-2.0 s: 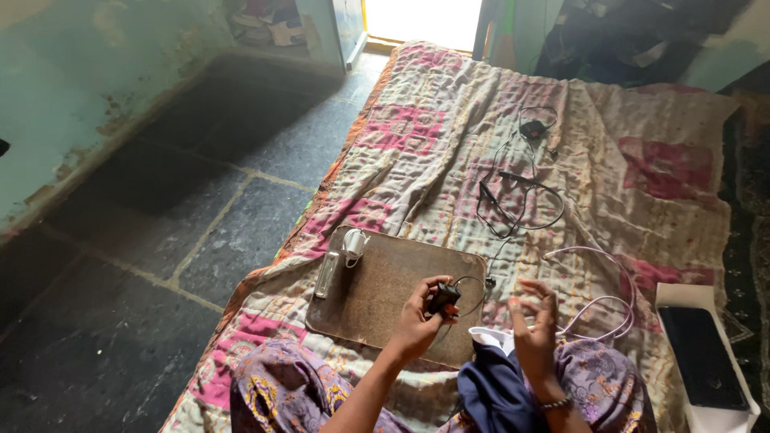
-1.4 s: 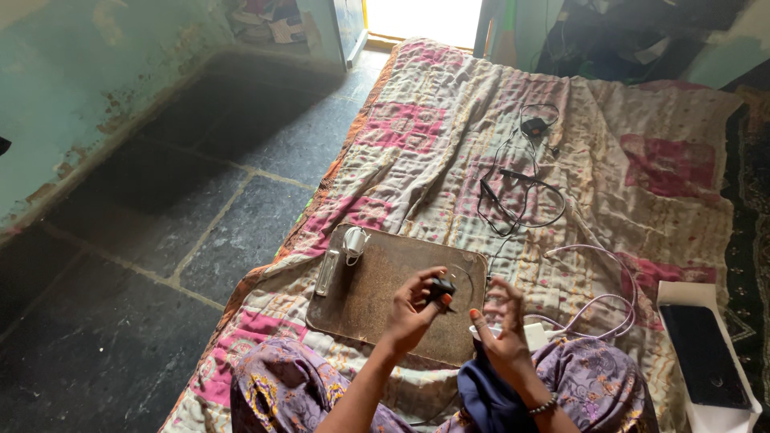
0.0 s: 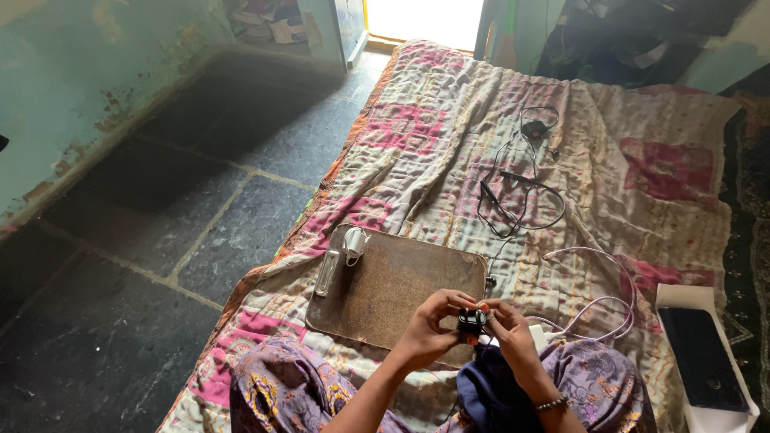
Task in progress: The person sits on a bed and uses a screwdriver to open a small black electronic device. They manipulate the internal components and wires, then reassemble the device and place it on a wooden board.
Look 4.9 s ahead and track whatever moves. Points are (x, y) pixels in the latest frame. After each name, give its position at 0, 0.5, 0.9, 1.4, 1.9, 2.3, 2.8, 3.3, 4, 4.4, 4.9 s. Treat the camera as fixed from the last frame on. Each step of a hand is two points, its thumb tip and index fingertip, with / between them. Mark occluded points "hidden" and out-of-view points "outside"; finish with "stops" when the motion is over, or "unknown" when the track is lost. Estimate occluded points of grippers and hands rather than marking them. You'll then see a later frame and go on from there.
black charger with cable: (470, 321) (465, 317) (447, 300) (437, 294) (470, 321) (469, 323) (473, 323) (432, 287) (474, 326) (473, 330) (440, 292)
left hand: (473, 339)/(473, 309) (461, 329)/(467, 290) (456, 311)/(451, 289) (441, 297)/(440, 274) (468, 337)/(471, 306) (472, 337)/(480, 307) (475, 339)/(484, 302) (442, 294)/(434, 270) (473, 346)/(482, 312) (473, 346)/(482, 293) (449, 302)/(443, 281)
right hand: (484, 311)/(475, 307) (478, 312)/(467, 310) (467, 318)/(454, 318) (465, 333)/(464, 326) (484, 316)/(480, 308) (487, 316)/(483, 309) (484, 317)/(479, 311) (450, 333)/(447, 334) (493, 315)/(490, 309) (483, 317)/(475, 316) (450, 348)/(449, 347)

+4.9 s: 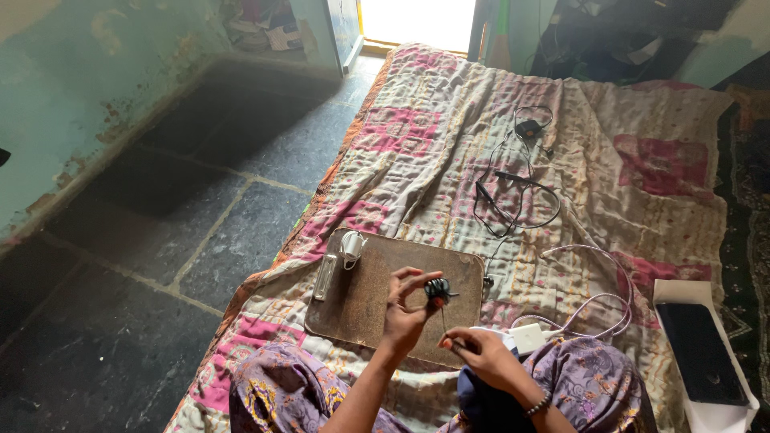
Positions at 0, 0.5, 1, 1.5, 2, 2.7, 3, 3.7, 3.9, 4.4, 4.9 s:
black charger with cable: (437, 290) (443, 297) (468, 324) (475, 329) (458, 303) (413, 283) (439, 298) (460, 318) (455, 309) (465, 313) (466, 313)
left hand: (445, 300)/(440, 279) (445, 305)/(450, 282) (468, 334)/(477, 312) (473, 337)/(482, 317) (451, 314)/(453, 278) (417, 292)/(409, 269) (442, 306)/(445, 286) (458, 313)/(466, 302) (453, 307)/(456, 293) (468, 323)/(463, 299) (464, 320)/(466, 298)
right hand: (448, 345)/(447, 345) (478, 321)/(471, 315) (491, 310)/(488, 303) (490, 307)/(483, 304) (471, 315)/(464, 308) (466, 333)/(460, 319) (480, 323)/(474, 305) (482, 309)/(478, 299) (474, 313)/(466, 298) (479, 321)/(472, 303) (491, 307)/(479, 296)

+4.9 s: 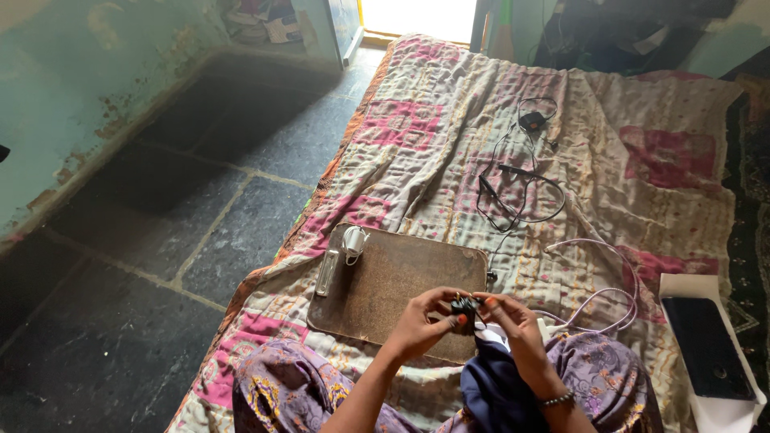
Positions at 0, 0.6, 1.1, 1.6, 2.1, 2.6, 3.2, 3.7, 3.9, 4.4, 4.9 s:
black charger with cable: (464, 313) (466, 328) (459, 309) (458, 308) (458, 307) (462, 311) (454, 305) (458, 304) (466, 314) (455, 303) (458, 312)
right hand: (490, 307)/(477, 296) (505, 301)/(503, 288) (481, 314)/(474, 302) (476, 319)/(471, 304) (477, 323)/(471, 306) (485, 306)/(473, 306) (482, 308)/(479, 295) (488, 308)/(488, 296) (488, 307)/(487, 294) (480, 310)/(470, 301) (466, 320)/(465, 303)

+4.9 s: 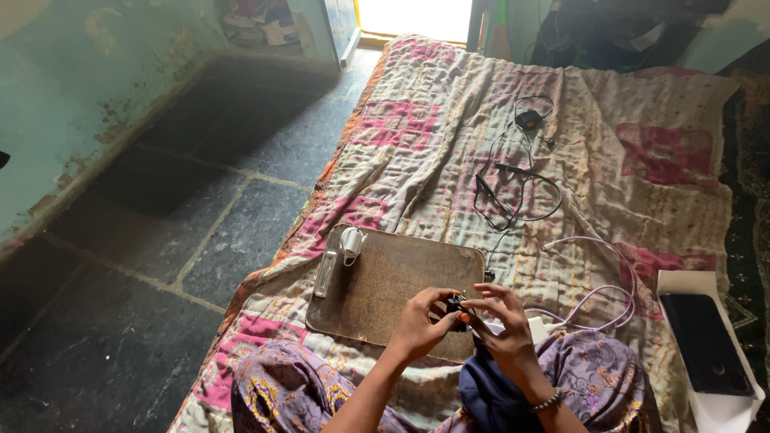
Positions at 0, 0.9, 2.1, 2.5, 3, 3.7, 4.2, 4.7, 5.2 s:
black charger with cable: (457, 312) (464, 321) (466, 321) (469, 319) (462, 312) (447, 306) (447, 322) (439, 343) (442, 338)
left hand: (457, 314)/(456, 296) (459, 324)/(466, 288) (455, 328)/(470, 311) (455, 327)/(471, 304) (454, 311)/(455, 283) (439, 294)/(447, 278) (447, 304)/(460, 307) (444, 319)/(457, 330) (443, 315)/(452, 329)
right hand: (465, 319)/(464, 303) (501, 295)/(493, 286) (485, 312)/(477, 296) (481, 308)/(473, 294) (475, 309)/(469, 301) (467, 325)/(460, 304) (458, 332)/(455, 305) (450, 346)/(443, 332) (443, 348)/(446, 330)

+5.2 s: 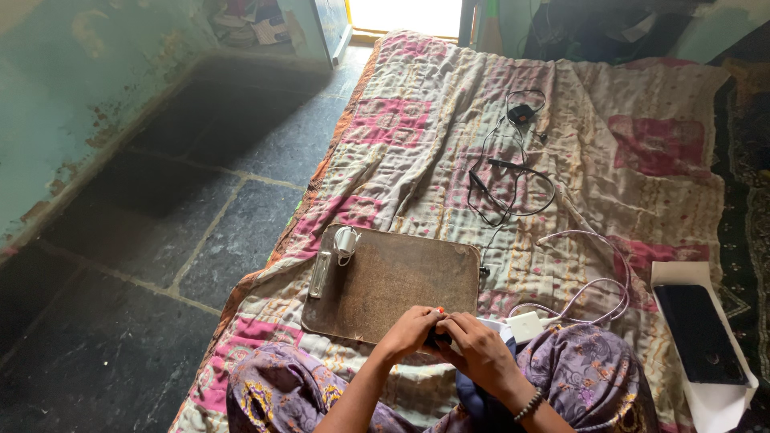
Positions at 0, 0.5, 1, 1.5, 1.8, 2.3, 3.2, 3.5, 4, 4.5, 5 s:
black charger with cable: (438, 337) (433, 341) (437, 327) (437, 330) (430, 325) (435, 321) (416, 303) (417, 302) (430, 307) (437, 318) (444, 310)
left hand: (439, 313)/(448, 327) (440, 323)/(445, 337) (434, 308)/(447, 318) (436, 307)/(450, 317) (427, 305)/(445, 311) (431, 295)/(452, 307) (409, 277)/(427, 287) (409, 276)/(426, 287) (428, 282)/(438, 294) (428, 285)/(442, 313) (426, 292)/(454, 301)
right hand: (439, 348)/(442, 330) (444, 344)/(437, 331) (449, 337)/(437, 331) (443, 338)/(445, 326) (440, 336)/(434, 322) (471, 307)/(467, 290) (457, 339)/(448, 318) (466, 319)/(459, 309) (465, 318)/(459, 300) (458, 325)/(452, 316) (460, 319)/(460, 306)

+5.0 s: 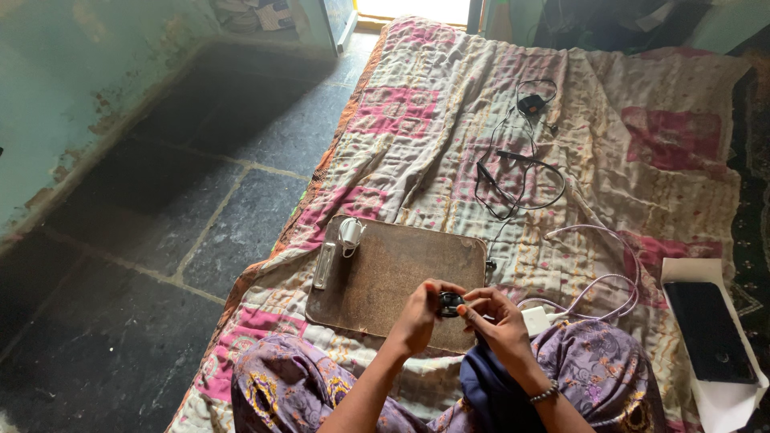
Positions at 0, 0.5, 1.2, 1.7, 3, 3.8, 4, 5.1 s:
black charger with cable: (449, 303) (452, 304) (455, 310) (450, 301) (440, 278) (427, 277) (428, 279) (445, 276)
left hand: (431, 285)/(459, 294) (456, 312)/(465, 277) (435, 321)/(464, 263) (452, 314)/(465, 271) (441, 283)/(418, 247) (418, 266)/(424, 261) (420, 268)/(424, 261) (447, 282)/(439, 268)
right hand: (464, 313)/(464, 300) (471, 307)/(464, 297) (467, 316)/(463, 302) (517, 283)/(505, 275) (552, 274)/(541, 283) (569, 270)/(565, 278) (560, 273)/(557, 280) (468, 309)/(468, 300)

